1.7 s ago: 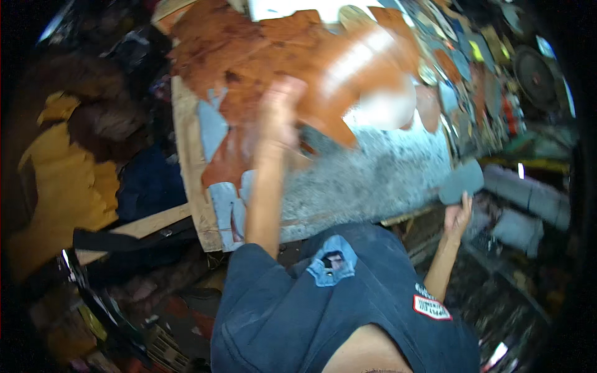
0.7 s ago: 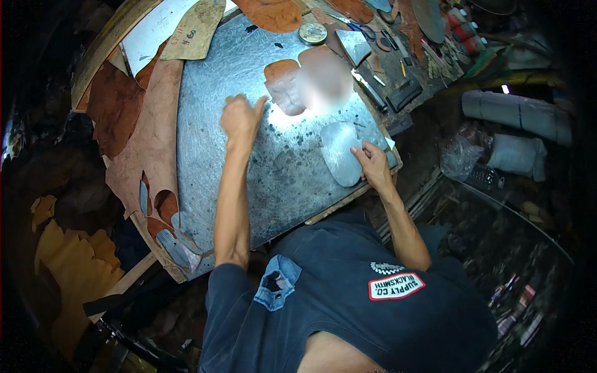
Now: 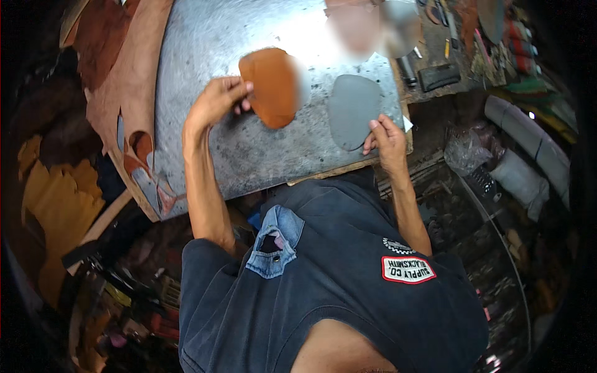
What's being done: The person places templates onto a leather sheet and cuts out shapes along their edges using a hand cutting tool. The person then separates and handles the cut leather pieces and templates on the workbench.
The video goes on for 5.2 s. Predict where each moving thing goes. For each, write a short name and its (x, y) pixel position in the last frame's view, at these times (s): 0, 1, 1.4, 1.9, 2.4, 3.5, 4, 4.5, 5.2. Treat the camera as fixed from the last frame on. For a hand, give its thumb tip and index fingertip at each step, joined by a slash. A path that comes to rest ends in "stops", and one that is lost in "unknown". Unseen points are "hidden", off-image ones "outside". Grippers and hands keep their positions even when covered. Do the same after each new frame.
gray oval template: (354, 112) (264, 120) (261, 121) (262, 120) (262, 119) (263, 119) (260, 121) stops
orange-brown oval leather piece: (271, 88) (249, 127) (253, 127) stops
hand cutting knife: (407, 69) (407, 69) (407, 69) (407, 69) (407, 69) (407, 69) (407, 69) (395, 51) (296, 80)
left hand: (253, 84)/(252, 94) (267, 153)/(245, 132) (264, 154)/(242, 131) (264, 153)/(243, 131) (265, 153)/(243, 131) (257, 147)/(244, 130) (257, 149)/(249, 134) (252, 148)/(242, 136) (255, 145)/(257, 109)
right hand: (371, 122)/(367, 125) (284, 116)/(280, 100) (281, 117)/(278, 101) (283, 115)/(279, 99) (283, 114)/(280, 98) (287, 116)/(284, 97) (283, 118)/(280, 99) (392, 52)/(396, 41) (302, 85)/(294, 67)

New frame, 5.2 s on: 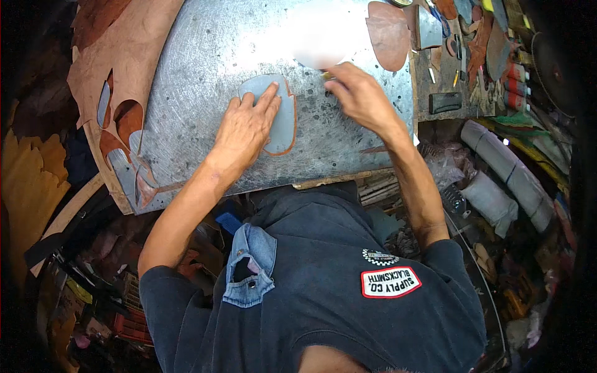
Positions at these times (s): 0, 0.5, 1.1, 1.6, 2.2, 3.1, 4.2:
hand cutting knife: (330, 76) (297, 76) (297, 82) (297, 95) (295, 108) (304, 110) (316, 93)
left hand: (262, 138)/(274, 98) (262, 137)/(277, 97) (263, 137)/(280, 97) (263, 136)/(280, 97) (265, 135)/(285, 97) (265, 134)/(288, 97) (263, 131)/(277, 102)
right hand: (332, 83)/(326, 63) (305, 85)/(296, 71) (305, 91)/(297, 76) (301, 101)/(299, 85) (298, 113)/(301, 97) (309, 116)/(310, 104) (325, 99)/(315, 88)

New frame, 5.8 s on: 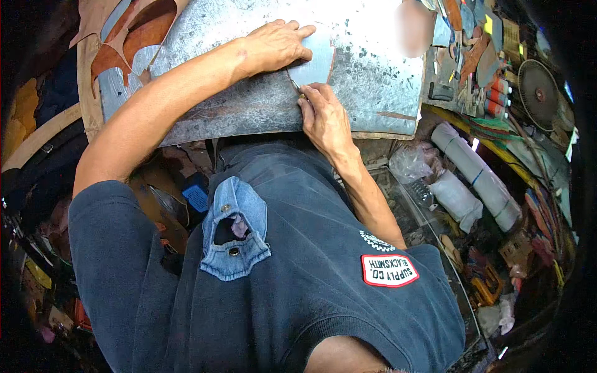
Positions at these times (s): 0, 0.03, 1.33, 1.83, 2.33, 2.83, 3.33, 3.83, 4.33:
gray oval template: (312, 61) (313, 61) (316, 61) (314, 61) (315, 64) (315, 63) (314, 50) (312, 48) (309, 54)
hand cutting knife: (301, 92) (303, 94) (313, 93) (321, 89) (328, 77) (324, 61) (325, 28) (324, 25) (364, 75)
left hand: (296, 54)/(304, 54) (295, 54)/(304, 54) (298, 75)/(300, 49) (293, 73)/(298, 47) (297, 74)/(302, 48) (301, 77)/(304, 49) (303, 75)/(316, 51) (302, 74)/(318, 51) (296, 70)/(303, 48)
right hand: (305, 100)/(303, 87) (306, 100)/(304, 88) (327, 100)/(319, 90) (337, 89)/(326, 83) (348, 76)/(326, 73) (348, 65)/(327, 66) (343, 38)/(332, 39) (343, 29)/(332, 32) (361, 83)/(355, 67)

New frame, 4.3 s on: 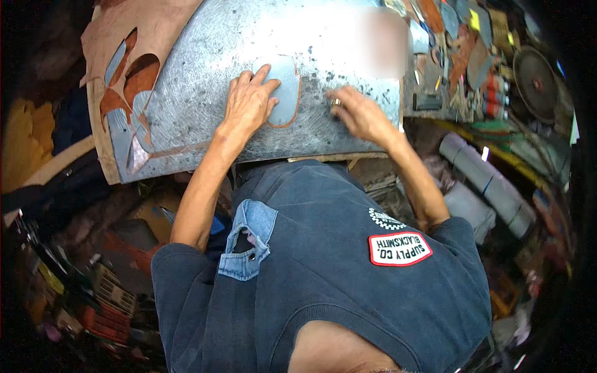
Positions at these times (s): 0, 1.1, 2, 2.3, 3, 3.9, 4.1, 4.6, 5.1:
large brown leather sheet: (135, 39) (135, 39) (135, 39) (135, 39) (135, 39) (135, 39) (135, 39) (135, 39) outside
gray oval template: (278, 90) (285, 90) (320, 120) (336, 120) stops
orange-brown oval leather piece: (281, 93) hidden (285, 85) (287, 84) (279, 86) (293, 94) (312, 70) (346, 12) (346, 12)
hand cutting knife: (335, 102) (331, 151) (354, 137) (373, 132) (315, 117) hidden hidden hidden hidden
left hand: (273, 104)/(277, 83) (270, 91)/(267, 60) (271, 76)/(269, 42) (277, 68)/(279, 40) (270, 60)/(265, 48) (297, 66)/(297, 66) (311, 41)/(314, 42) outside (123, 37)/(109, 44)
right hand: (333, 110)/(326, 95) (321, 146)/(337, 131) (337, 134)/(339, 129) (359, 128)/(363, 124) (304, 93)/(306, 85) (408, 134)/(406, 140) (407, 154)/(416, 155) (392, 147)/(396, 146) (325, 147)/(340, 121)

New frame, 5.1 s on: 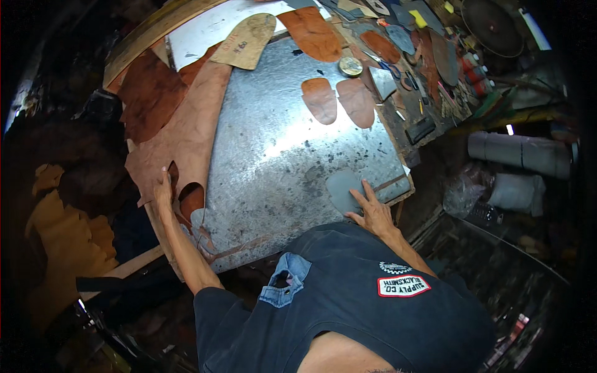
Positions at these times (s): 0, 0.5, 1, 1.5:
large brown leather sheet: (173, 135) (179, 135) (206, 146) (217, 147)
left hand: (165, 166)/(154, 170) (195, 158)/(184, 158) (249, 177)/(247, 168) (221, 172)/(196, 162)

